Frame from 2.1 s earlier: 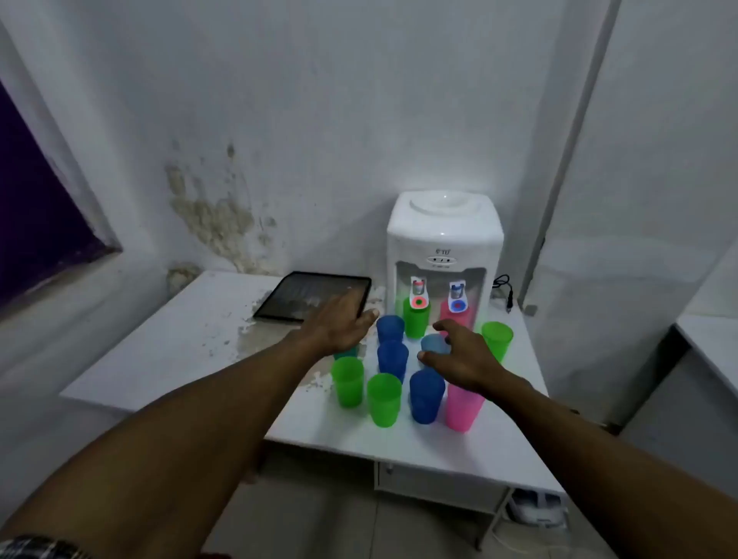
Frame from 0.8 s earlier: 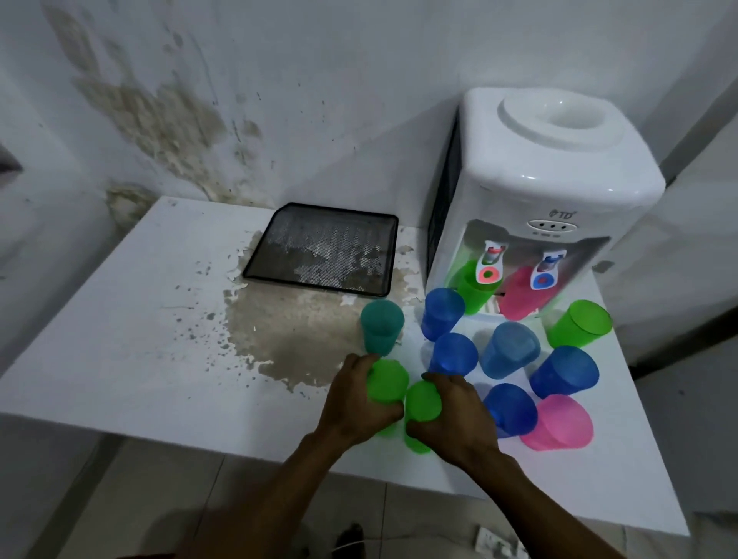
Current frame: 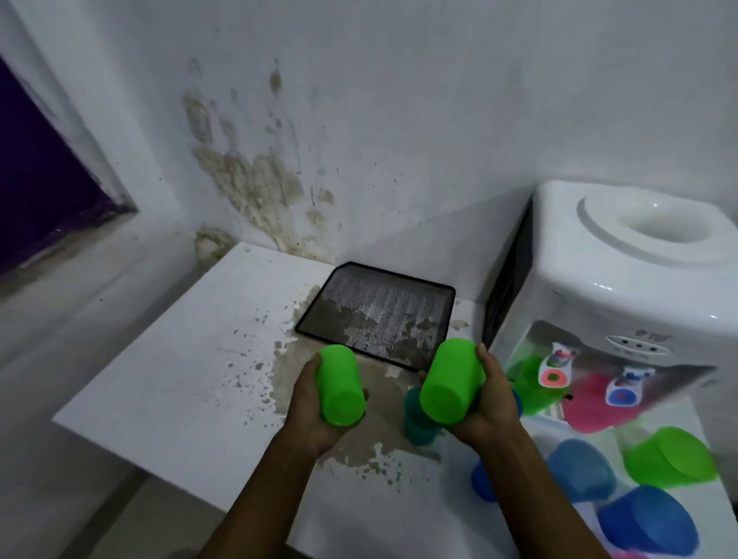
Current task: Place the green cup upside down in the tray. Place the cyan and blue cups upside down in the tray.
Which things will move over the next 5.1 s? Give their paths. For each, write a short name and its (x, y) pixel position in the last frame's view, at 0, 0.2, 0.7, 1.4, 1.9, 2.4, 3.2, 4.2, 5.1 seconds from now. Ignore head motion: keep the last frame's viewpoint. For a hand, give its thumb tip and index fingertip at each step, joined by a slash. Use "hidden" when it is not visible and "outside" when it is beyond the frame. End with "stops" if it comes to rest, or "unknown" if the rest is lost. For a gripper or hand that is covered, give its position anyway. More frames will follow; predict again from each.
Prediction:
green plastic cup: (340, 384) (353, 363) (376, 303) (399, 274) stops
green plastic cup: (451, 380) (446, 365) (431, 306) (429, 280) (430, 284) stops
teal plastic cup: (420, 420) (420, 420) (420, 420) (420, 420) (420, 420) (420, 420) (426, 416) (363, 332) (392, 305)
dark blue plastic cup: (515, 402) hidden hidden hidden hidden hidden (493, 397) (422, 333) (420, 303)
left hand: (323, 354)/(342, 362) (351, 341)/(365, 352) (388, 293)/(375, 305) (410, 284)/(395, 266) (410, 287)/(406, 270) (409, 293)/(390, 259) (431, 447)/(434, 372) (367, 301)/(367, 310) (399, 303)/(380, 279)
right hand: (468, 344)/(441, 349) (453, 345)/(436, 343) (432, 292)/(425, 299) (424, 285)/(438, 265) (424, 290)/(438, 268) (423, 303)/(449, 276) (479, 400)/(514, 377) (427, 312)/(443, 310) (412, 304)/(434, 287)

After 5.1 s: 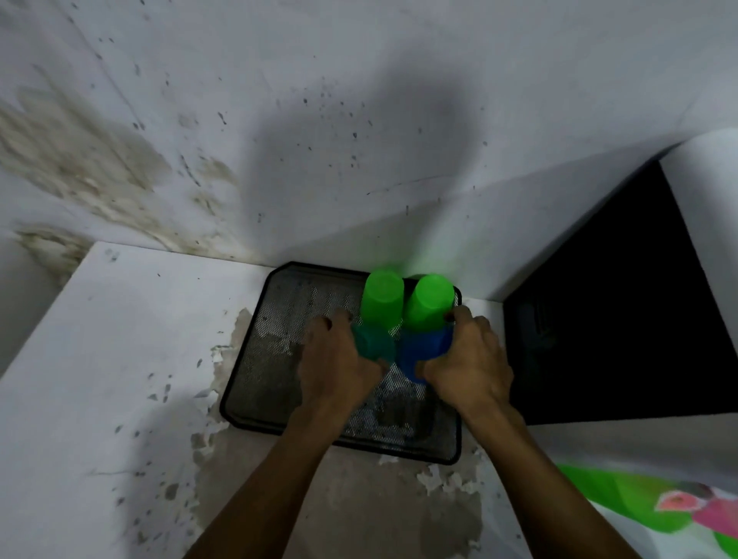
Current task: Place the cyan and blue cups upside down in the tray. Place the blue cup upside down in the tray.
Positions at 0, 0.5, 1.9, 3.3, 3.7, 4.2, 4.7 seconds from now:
dark blue plastic cup: hidden hidden outside (349, 444) (371, 392) (378, 397) (377, 392)
dark blue plastic cup: hidden hidden outside (463, 438) (451, 440) (431, 411) (421, 407)
left hand: (389, 359)/(350, 313) (394, 367)/(365, 318) outside (375, 442)/(342, 428) (390, 430)/(352, 381) (394, 426)/(355, 374) (392, 433)/(365, 369)
right hand: (413, 366)/(443, 321) (413, 377)/(442, 316) outside (489, 416)/(478, 415) (434, 434)/(443, 413) (420, 434)/(450, 379) (416, 438)/(434, 382)

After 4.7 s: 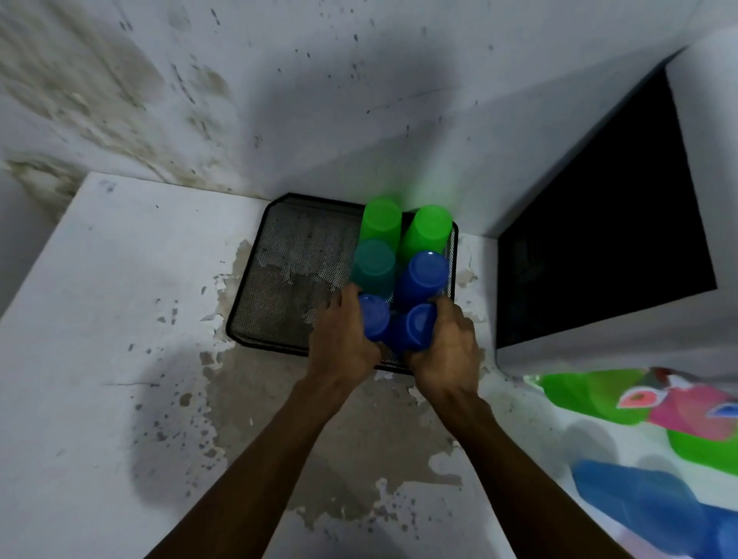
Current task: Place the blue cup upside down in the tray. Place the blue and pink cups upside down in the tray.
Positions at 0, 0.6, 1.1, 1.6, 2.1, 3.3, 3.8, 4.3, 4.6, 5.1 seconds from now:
light blue plastic cup: (638, 503) (638, 503) (638, 503) (651, 501) (562, 483) (248, 269) (284, 225) (295, 205) (291, 205) (289, 209)
pink plastic cup: outside outside outside outside (592, 539) (314, 223) stops
left hand: (386, 348)/(362, 291) (405, 366)/(371, 305) (613, 540)/(617, 479) outside/(668, 455) (605, 550)/(574, 449) (265, 256)/(241, 251) (281, 235)/(264, 201) (292, 224)/(277, 169) (284, 227)/(271, 163) (288, 236)/(261, 163)
right hand: (408, 354)/(427, 303) (437, 390)/(463, 338) (610, 543)/(625, 513) outside outside (286, 238)/(321, 200) (315, 216)/(317, 188) (314, 214)/(315, 184) (318, 224)/(318, 193) (322, 227)/(320, 180)

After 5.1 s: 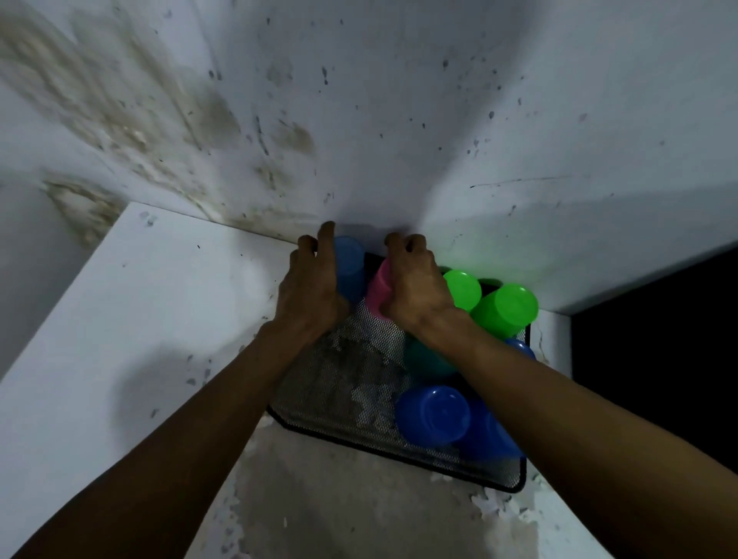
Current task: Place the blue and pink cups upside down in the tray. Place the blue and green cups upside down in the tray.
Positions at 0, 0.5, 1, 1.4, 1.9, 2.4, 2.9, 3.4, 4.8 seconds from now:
pink plastic cup: (379, 288) (394, 282) stops
blue plastic cup: outside outside outside outside outside outside outside (465, 545) (328, 318)
green plastic cup: outside outside outside outside outside outside outside outside (366, 336)
left hand: (347, 302)/(328, 220) (396, 355)/(366, 278) outside outside outside outside outside outside (346, 346)/(317, 295)
right hand: (388, 296)/(390, 244) (428, 351)/(447, 295) outside outside outside outside outside outside (384, 349)/(378, 289)

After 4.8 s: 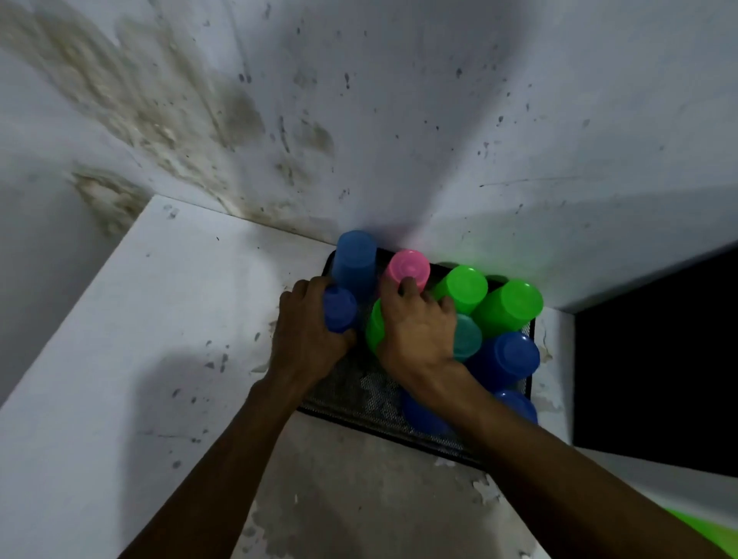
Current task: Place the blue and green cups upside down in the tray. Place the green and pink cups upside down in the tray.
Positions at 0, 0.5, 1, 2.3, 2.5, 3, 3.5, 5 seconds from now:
green plastic cup: (376, 326) (379, 329) (395, 326) stops
green plastic cup: (711, 534) (711, 534) (711, 534) (722, 539) outside (527, 557) (307, 419) (326, 380)
pink plastic cup: outside outside outside outside outside outside (422, 436) (384, 404)
left hand: (357, 335)/(331, 286) (359, 333)/(337, 283) (380, 360)/(349, 313) outside outside/(722, 548) outside/(528, 525) (321, 430)/(287, 407) (372, 417)/(311, 330)
right hand: (393, 339)/(389, 282) (400, 352)/(396, 294) (417, 360)/(440, 326) outside outside outside (413, 487)/(443, 410) (376, 413)/(406, 358)

